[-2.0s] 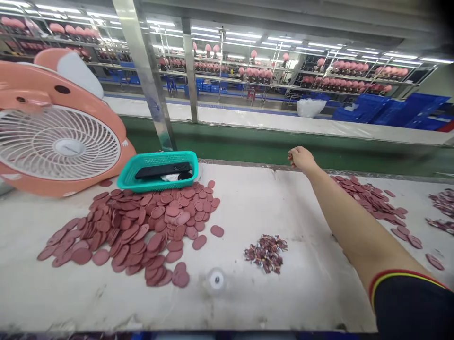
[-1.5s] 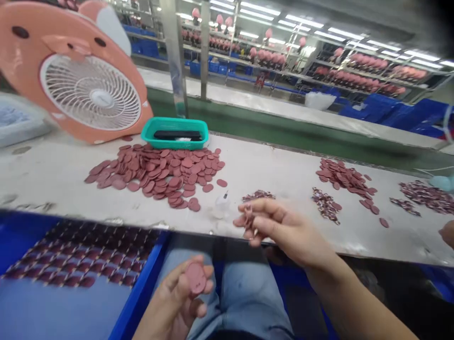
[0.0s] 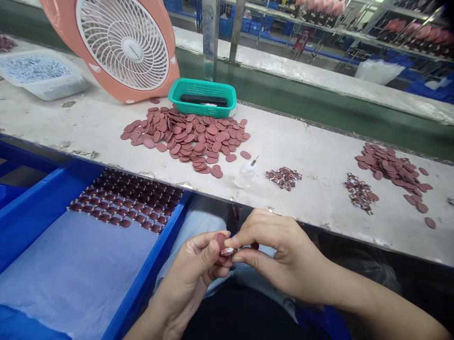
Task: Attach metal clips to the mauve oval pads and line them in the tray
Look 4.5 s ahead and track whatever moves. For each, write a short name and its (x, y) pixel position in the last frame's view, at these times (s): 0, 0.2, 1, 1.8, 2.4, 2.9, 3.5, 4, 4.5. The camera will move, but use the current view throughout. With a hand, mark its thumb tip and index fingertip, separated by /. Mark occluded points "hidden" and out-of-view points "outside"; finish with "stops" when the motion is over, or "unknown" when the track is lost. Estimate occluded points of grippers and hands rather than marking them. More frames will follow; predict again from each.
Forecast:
clear glue bottle with needle tip: (245, 174) (245, 174) (245, 174) (245, 174) (245, 174) (245, 174) (245, 174) (245, 174) (252, 188)
mauve oval pad: (222, 246) (221, 243) (214, 239) (205, 238) (158, 219) (108, 239) (120, 233) (130, 226) (130, 226)
small metal clip: (228, 251) (227, 250) (218, 245) (210, 241) (150, 232) (104, 244) hidden hidden hidden
left hand: (222, 238)/(228, 238) (222, 239)/(226, 238) (213, 238)/(218, 236) (199, 235)/(209, 235) (156, 233)/(154, 235) (125, 231)/(122, 235) (132, 227)/(128, 230) (194, 198)/(193, 179) (212, 217)/(227, 219)
right hand: (232, 255)/(227, 256) (231, 251)/(225, 253) (222, 249)/(216, 251) (214, 249)/(206, 237) (161, 235)/(155, 229) (170, 239)/(163, 237) (196, 225)/(187, 223) (240, 187)/(257, 169) (236, 198)/(239, 197)

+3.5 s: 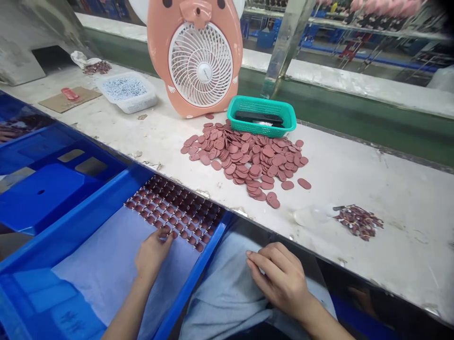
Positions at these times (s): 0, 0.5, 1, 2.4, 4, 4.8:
clear glue bottle with needle tip: (316, 215) (316, 215) (336, 236) outside outside (371, 262)
mauve oval pad: (163, 236) (176, 233) stops
mauve oval pad: hidden hidden (282, 246) (269, 286) (274, 294) (257, 271)
left hand: (173, 232)/(169, 234) (251, 227)/(254, 207) (270, 253)/(294, 264) (265, 280)/(265, 260) (275, 292)/(269, 269) (265, 264)/(252, 250)
right hand: (253, 260)/(246, 256) (309, 225)/(334, 207) (315, 245)/(308, 238) outside/(373, 306) outside/(366, 322) (410, 276)/(343, 236)

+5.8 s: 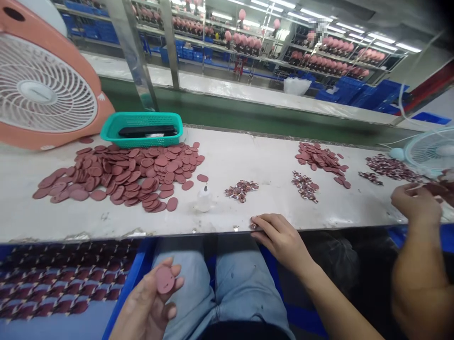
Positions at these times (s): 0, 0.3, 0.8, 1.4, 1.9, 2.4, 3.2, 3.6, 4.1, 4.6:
mauve oval pad: (165, 280) (168, 301) (153, 323) (156, 323) (151, 321) (146, 320) outside outside (70, 339) (44, 330)
small metal clip: (254, 226) (228, 262) (187, 295) (178, 313) (178, 312) (172, 313) (150, 321) (151, 318) (131, 317) (76, 332)
left hand: (160, 271)/(165, 261) (173, 278)/(188, 271) (169, 290)/(189, 289) (174, 294)/(189, 285) (174, 292)/(184, 286) (166, 296)/(177, 289) (138, 303)/(161, 302) (140, 309)/(159, 293) (103, 309)/(149, 280) (82, 332)/(94, 329)
right hand: (257, 232)/(251, 221) (235, 263)/(218, 252) (192, 303)/(177, 295) (188, 308)/(172, 316) (185, 307)/(172, 318) (178, 308)/(165, 318) (159, 331)/(142, 320) (152, 326)/(143, 325) (129, 323)/(118, 320) (80, 338)/(77, 335)

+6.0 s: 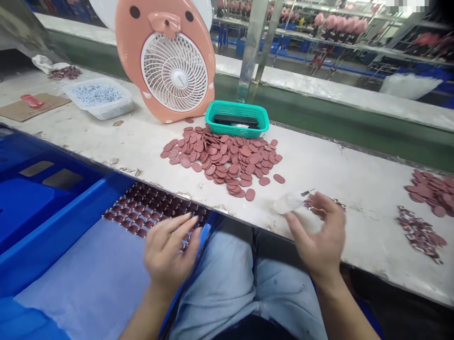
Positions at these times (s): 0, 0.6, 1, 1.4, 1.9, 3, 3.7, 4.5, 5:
clear glue bottle with needle tip: (289, 202) (301, 236) (282, 270) (302, 257) hidden (346, 314) (347, 306) (295, 211) (290, 186)
mauve oval pad: hidden (259, 243) (263, 285) (240, 266) (251, 272) (249, 275) (250, 277) hidden hidden
left hand: (185, 233)/(183, 223) (252, 240)/(254, 236) (264, 285)/(264, 280) (235, 255)/(242, 252) (253, 269)/(249, 253) (247, 274)/(247, 257) (254, 274)/(247, 257) unknown
right hand: (294, 218)/(323, 200) (281, 245)/(280, 237) (265, 292)/(268, 272) (294, 265)/(295, 242) unknown

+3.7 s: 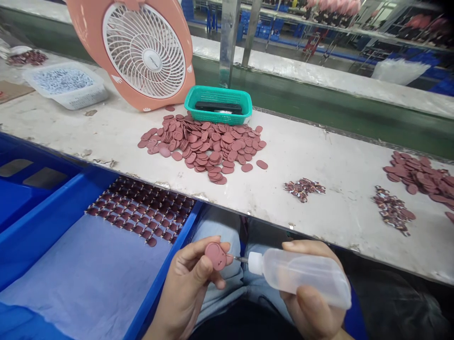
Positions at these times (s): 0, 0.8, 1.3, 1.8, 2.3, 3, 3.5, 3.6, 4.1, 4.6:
clear glue bottle with needle tip: (302, 274) (265, 192) (261, 171) stops
mauve oval pad: (215, 256) hidden hidden hidden (221, 245) (237, 258) (236, 258) (236, 259) (232, 257) (229, 256)
small metal clip: hidden hidden hidden (279, 196) (278, 197) (246, 251) (242, 260) (241, 261) (235, 261) (230, 262)
right hand: (302, 285)/(287, 248) (264, 200)/(257, 184) (275, 179)/(286, 163) (281, 204)/(277, 194) (280, 200)/(277, 201) (248, 257)/(243, 255) (246, 265)/(241, 263) (245, 266)/(241, 265) (241, 263)/(238, 267) (237, 264)/(234, 268)

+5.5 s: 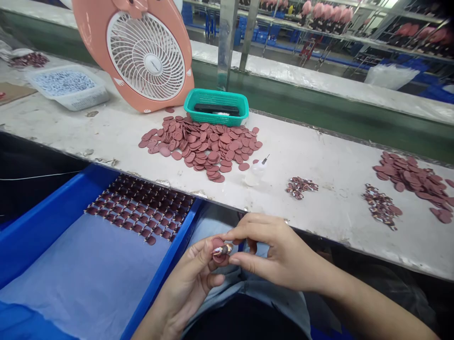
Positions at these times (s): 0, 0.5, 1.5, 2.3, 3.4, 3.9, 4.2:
clear glue bottle with needle tip: (257, 170) (257, 170) (257, 170) (253, 173) (251, 229) (311, 267) (295, 273)
mauve oval pad: (219, 249) (203, 227) (157, 247) (157, 239) stops
small metal clip: (222, 249) (207, 236) (151, 251) hidden hidden hidden hidden
mauve oval pad: hidden hidden hidden (213, 175) (207, 230) (216, 242) (218, 244)
left hand: (217, 241)/(222, 242) (188, 234)/(199, 226) (156, 245)/(155, 248) (221, 197)/(221, 180) (208, 227)/(208, 219) (210, 240)/(216, 226) (216, 246)/(219, 228)
right hand: (231, 261)/(220, 244) (212, 240)/(206, 233) (210, 245)/(205, 243) (245, 183)/(258, 167) (246, 243)/(248, 219) (319, 300)/(294, 241) (292, 305)/(279, 247)

